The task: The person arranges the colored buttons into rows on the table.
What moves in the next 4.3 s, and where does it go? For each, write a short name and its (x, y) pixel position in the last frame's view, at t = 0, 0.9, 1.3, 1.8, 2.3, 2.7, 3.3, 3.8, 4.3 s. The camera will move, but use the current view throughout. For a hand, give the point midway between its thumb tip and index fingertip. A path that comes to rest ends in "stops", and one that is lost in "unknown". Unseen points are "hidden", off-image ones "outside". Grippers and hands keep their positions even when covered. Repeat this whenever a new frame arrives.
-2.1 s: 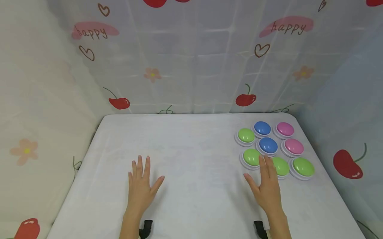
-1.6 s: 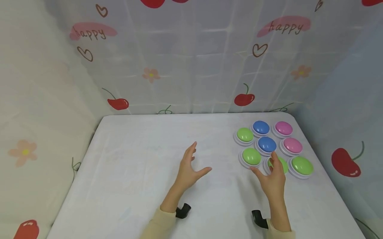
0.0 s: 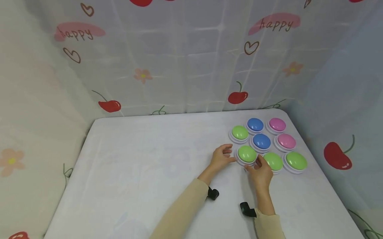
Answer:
green button with white base: (247, 155) (244, 157) (242, 156) (237, 152) (226, 151) (211, 148) (187, 144) (169, 139) (156, 139)
left hand: (236, 152) (239, 158) (238, 157) (233, 153) (223, 151) (210, 149) (187, 146) (169, 141) (156, 142)
right hand: (254, 161) (251, 163) (249, 162) (244, 158) (233, 155) (220, 153) (196, 146) (178, 140) (166, 142)

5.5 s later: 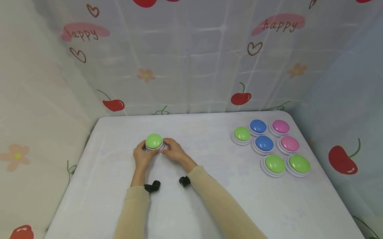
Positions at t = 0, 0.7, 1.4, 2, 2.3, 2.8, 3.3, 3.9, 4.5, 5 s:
green button with white base: (241, 135) (241, 135) (241, 135) (241, 135) (241, 135) (241, 135) (241, 135) (237, 137) (234, 141) (231, 141)
left hand: (154, 145) (153, 145) (170, 139) (207, 144) (220, 144) (231, 140) (230, 139) (232, 140) (230, 143) (228, 142)
right hand: (164, 144) (164, 145) (185, 143) (240, 143) (248, 142) (248, 141) (246, 143) (245, 142) (240, 145) (237, 145)

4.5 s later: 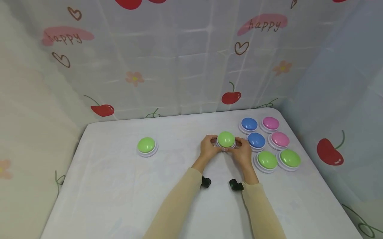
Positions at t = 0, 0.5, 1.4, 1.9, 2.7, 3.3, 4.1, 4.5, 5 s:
green button with white base: (226, 140) (223, 140) (203, 137) (186, 137) (169, 141) stops
left hand: (223, 142) (221, 142) (199, 139) (182, 142) (166, 146) (164, 148) (164, 148) (165, 149) (166, 144)
right hand: (233, 144) (230, 143) (209, 140) (193, 140) (176, 143) (175, 144) (174, 144) (174, 144) (177, 144)

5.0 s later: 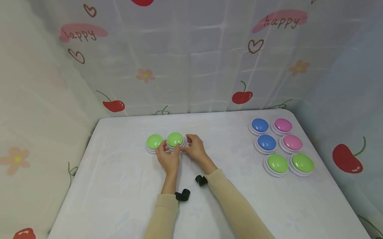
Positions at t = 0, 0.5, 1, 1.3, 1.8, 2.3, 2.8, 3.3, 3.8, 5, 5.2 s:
green button with white base: (277, 165) (277, 165) (277, 165) (277, 165) (277, 165) (277, 165) (274, 166) (269, 162) (257, 155) (215, 138) (209, 137)
left hand: (174, 143) (202, 138) (242, 151) (258, 158) (268, 167) (267, 167) (267, 168) (263, 163) (252, 156) (211, 141) (206, 141)
right hand: (185, 142) (212, 145) (268, 157) (289, 168) (286, 172) (284, 172) (281, 174) (276, 169) (265, 160) (222, 140) (216, 140)

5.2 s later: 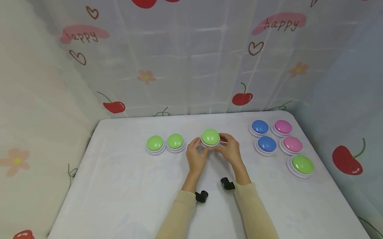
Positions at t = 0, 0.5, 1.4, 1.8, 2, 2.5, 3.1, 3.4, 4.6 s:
green button with white base: (210, 138) (201, 139) (196, 140) stops
left hand: (206, 143) (198, 143) (193, 146) (194, 146) (194, 146) (194, 146) (195, 146) (207, 143) (242, 150)
right hand: (217, 141) (208, 140) (203, 142) (203, 142) (203, 142) (203, 142) (205, 142) (221, 143) (272, 147)

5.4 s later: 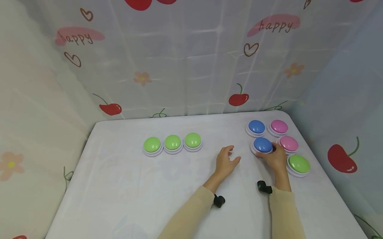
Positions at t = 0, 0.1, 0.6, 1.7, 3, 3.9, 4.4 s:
blue button with white base: (262, 146) (260, 147) (250, 149) (226, 142) (214, 139) stops
left hand: (239, 152) (239, 152) (241, 153) (221, 146) (211, 145) stops
right hand: (266, 148) (265, 149) (254, 151) (231, 143) (218, 140) stops

